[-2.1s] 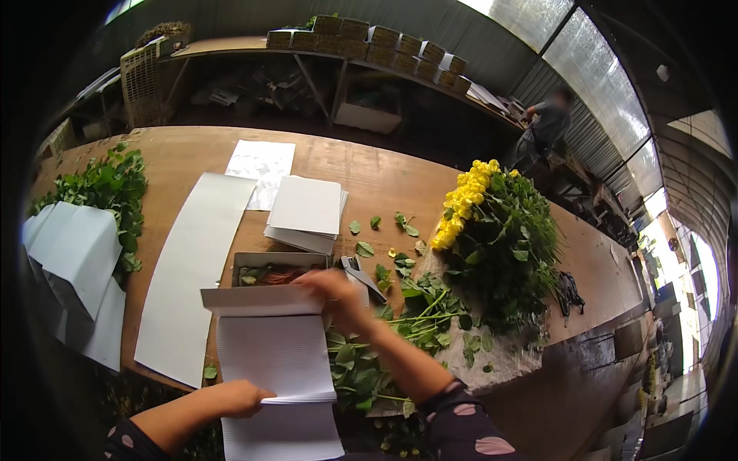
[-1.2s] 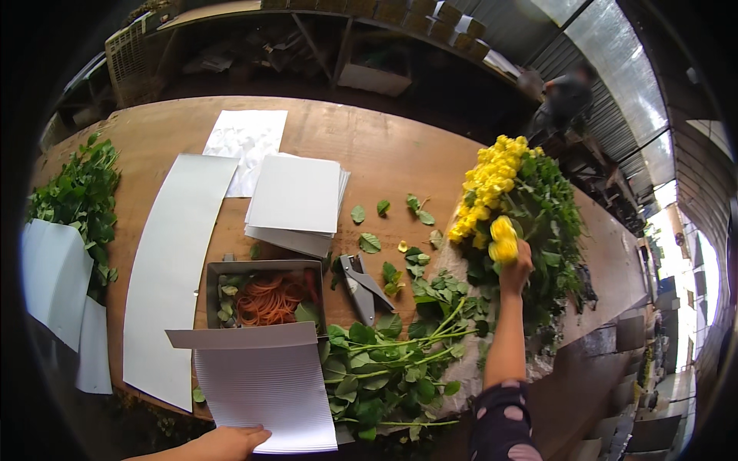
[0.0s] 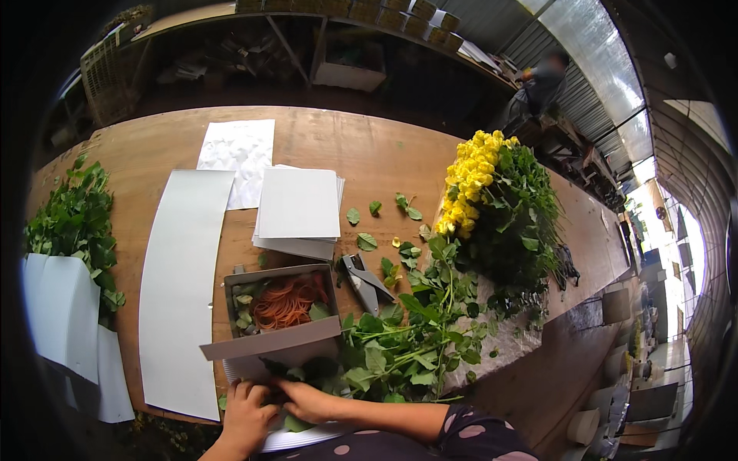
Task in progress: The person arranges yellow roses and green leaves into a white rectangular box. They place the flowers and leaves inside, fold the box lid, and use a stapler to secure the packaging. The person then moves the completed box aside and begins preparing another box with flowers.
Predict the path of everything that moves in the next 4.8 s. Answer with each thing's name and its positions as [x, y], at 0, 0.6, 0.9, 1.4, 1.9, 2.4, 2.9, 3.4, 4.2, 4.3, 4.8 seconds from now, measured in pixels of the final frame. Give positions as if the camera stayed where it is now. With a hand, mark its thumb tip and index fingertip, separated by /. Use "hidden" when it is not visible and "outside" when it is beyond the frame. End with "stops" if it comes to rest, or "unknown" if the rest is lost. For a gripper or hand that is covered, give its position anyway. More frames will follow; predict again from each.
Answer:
pair of yellow roses: [323, 386] [314, 403] [319, 398] [307, 384] [315, 388] [313, 392] [299, 385] [289, 380] [290, 380] [290, 380] [283, 381]
single yellow rose: hidden [431, 224] [405, 353] [297, 420] [459, 286] [629, 319] [292, 426] [298, 415] [300, 418] [301, 417] [277, 424]
left hand: [274, 418]/[278, 409] [271, 422]/[268, 415] [280, 414]/[277, 408] [282, 410]/[278, 404] [281, 412]/[275, 405] [276, 412]/[271, 405] [274, 399]/[280, 391] [275, 392]/[276, 374] [257, 417]/[249, 415] [262, 416]/[260, 411] [298, 427]/[290, 418]
right hand: [285, 406]/[265, 379] [438, 238]/[430, 236] [411, 355]/[403, 347] [300, 421]/[295, 413] [455, 298]/[449, 283] [679, 298]/[676, 296] [295, 433]/[298, 427] [302, 419]/[304, 398] [301, 420]/[306, 399] [301, 418]/[305, 399] [292, 390]/[285, 383]

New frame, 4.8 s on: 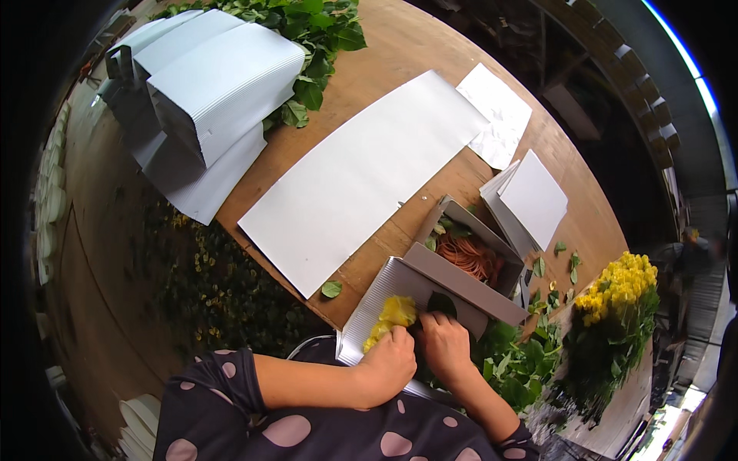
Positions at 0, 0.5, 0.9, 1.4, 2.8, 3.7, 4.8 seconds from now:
pair of yellow roses: [415, 317] [421, 331] [398, 336] [405, 338] [422, 332] [406, 304] hidden
pair of yellow roses: hidden hidden [611, 318] [600, 328] [660, 407] [430, 317] [431, 288]
left hand: [397, 364]/[395, 351] [387, 351]/[391, 337] [360, 362]/[370, 342] [385, 361]/[386, 337] [394, 358]/[391, 339] [399, 366]/[394, 357] [410, 339]/[415, 327]
right hand: [421, 331]/[423, 321] [438, 331]/[434, 320] [616, 327]/[619, 320] [587, 334]/[604, 331] [657, 410]/[669, 411] [438, 312]/[440, 299] [445, 298]/[447, 286]

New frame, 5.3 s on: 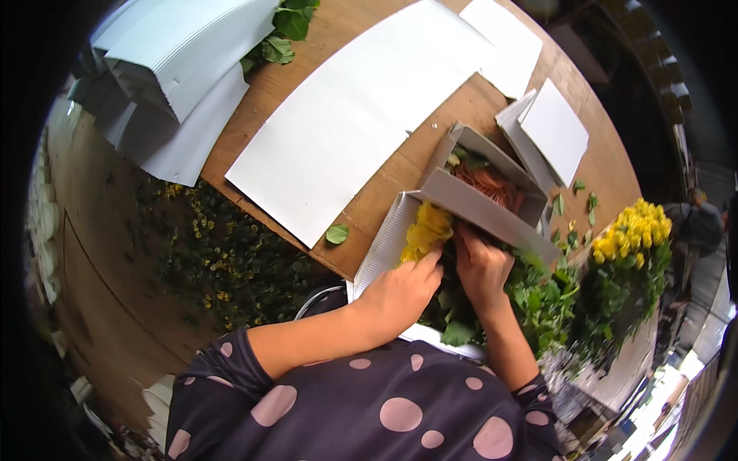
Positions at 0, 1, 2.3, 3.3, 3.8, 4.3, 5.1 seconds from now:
white square divider card: [553, 131] [553, 131] [431, 228] [440, 245] [451, 242] [470, 243] [489, 239]
pair of yellow roses: [444, 233] [456, 243] hidden hidden hidden hidden hidden
pair of yellow roses: hidden hidden [654, 290] [648, 274] [633, 353] [558, 393] [470, 318]
left hand: [417, 289]/[437, 268] [406, 293]/[426, 268] [345, 234]/[332, 191] [362, 306]/[407, 287] [373, 303]/[421, 285] [435, 284]/[431, 270] [396, 323]/[414, 283]
right hand: [459, 236]/[460, 223] [481, 276]/[486, 258] [474, 262]/[493, 267] [634, 274]/[633, 274] [620, 344]/[624, 339] [502, 342]/[507, 322] [426, 322]/[433, 292]

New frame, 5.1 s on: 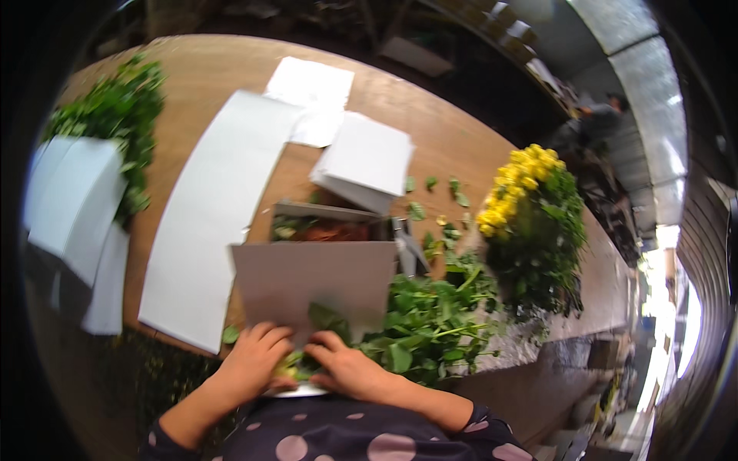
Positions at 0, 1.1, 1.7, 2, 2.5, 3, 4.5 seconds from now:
pair of yellow roses: [311, 363] [337, 350] [346, 363] [343, 363] [337, 363] [329, 375] [318, 368]
pair of yellow roses: hidden [515, 193] [553, 278] [539, 257] [479, 253] [550, 322] [300, 333]
left hand: [291, 388]/[286, 351] [289, 390]/[280, 350] [292, 390]/[280, 357] [294, 387]/[282, 354] [292, 390]/[279, 361] [295, 382]/[291, 360] [291, 393]/[289, 372]
right hand: [315, 377]/[307, 351] [511, 196]/[517, 192] [549, 270]/[557, 259] [543, 258]/[548, 243] [474, 262]/[473, 256] [537, 313]/[545, 297] [492, 233]/[495, 234]

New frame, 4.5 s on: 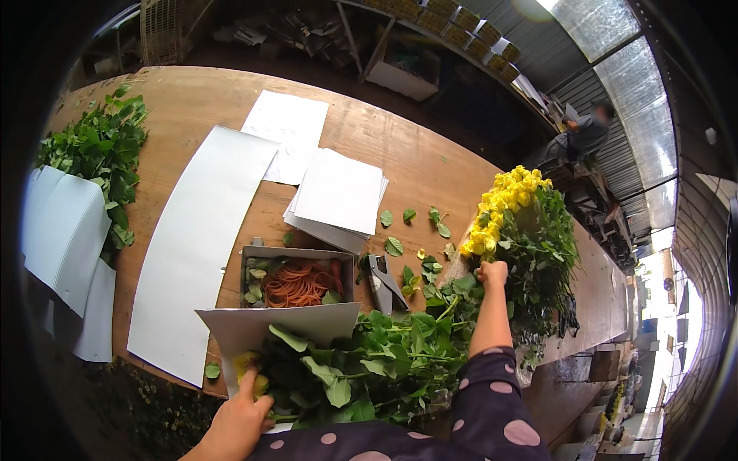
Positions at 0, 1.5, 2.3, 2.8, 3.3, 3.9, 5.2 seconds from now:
white square divider card: [339, 191] [339, 191] [339, 191] [339, 191] [339, 191] [339, 191] [329, 361]
pair of yellow roses: [294, 409] [268, 392] [268, 388] hidden hidden [275, 413] [278, 410]
pair of yellow roses: [283, 371] [267, 370] [268, 359] [263, 357] [265, 366] hidden [272, 373]
single yellow rose: [487, 248] [274, 346] [289, 325] [305, 346] [281, 347] [279, 338] [263, 341]
left hand: [272, 427]/[270, 408] [287, 416]/[282, 405] [293, 405]/[286, 386] [288, 396]/[285, 382] [284, 403]/[282, 389] [272, 395]/[272, 387] [274, 397]/[277, 380]
right hand: [488, 267]/[491, 268] [297, 360]/[286, 346] [298, 353]/[297, 349] [295, 361]/[305, 357] [299, 348]/[291, 337] [301, 354]/[303, 349] [388, 389]/[410, 319]

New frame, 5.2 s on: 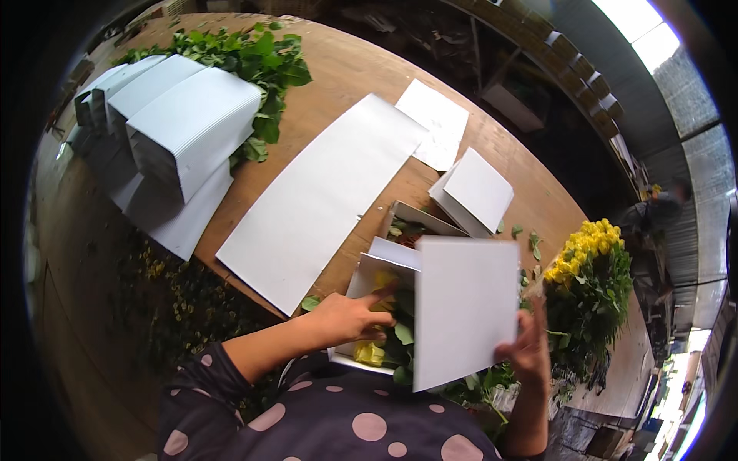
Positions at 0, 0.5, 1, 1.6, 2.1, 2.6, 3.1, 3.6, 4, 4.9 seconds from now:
white corrugated cardboard wrapper: [386, 288] [386, 288] [386, 288] [411, 306] [410, 319] [410, 319] [394, 338] [401, 335] [410, 321] [404, 325]
white square divider card: [465, 309] [411, 313] [397, 316] [395, 321] [400, 307] [396, 318] [398, 317] [403, 301] [410, 279] hidden
left hand: [381, 339]/[388, 325] [370, 322]/[384, 311] [362, 325]/[375, 314] [345, 272]/[365, 251] [397, 363]/[425, 311] [401, 363]/[421, 313] [406, 361]/[426, 310] [416, 329]/[422, 306] [432, 329]/[430, 295] [411, 328]/[415, 310]
right hand: [498, 345]/[525, 295] [428, 368]/[438, 322] [416, 370]/[420, 319] [409, 369]/[412, 319] [407, 364]/[412, 320] [415, 437]/[409, 423] [378, 392]/[383, 377] [357, 373]/[375, 351] [381, 356]/[386, 350] [414, 286]/[409, 281]

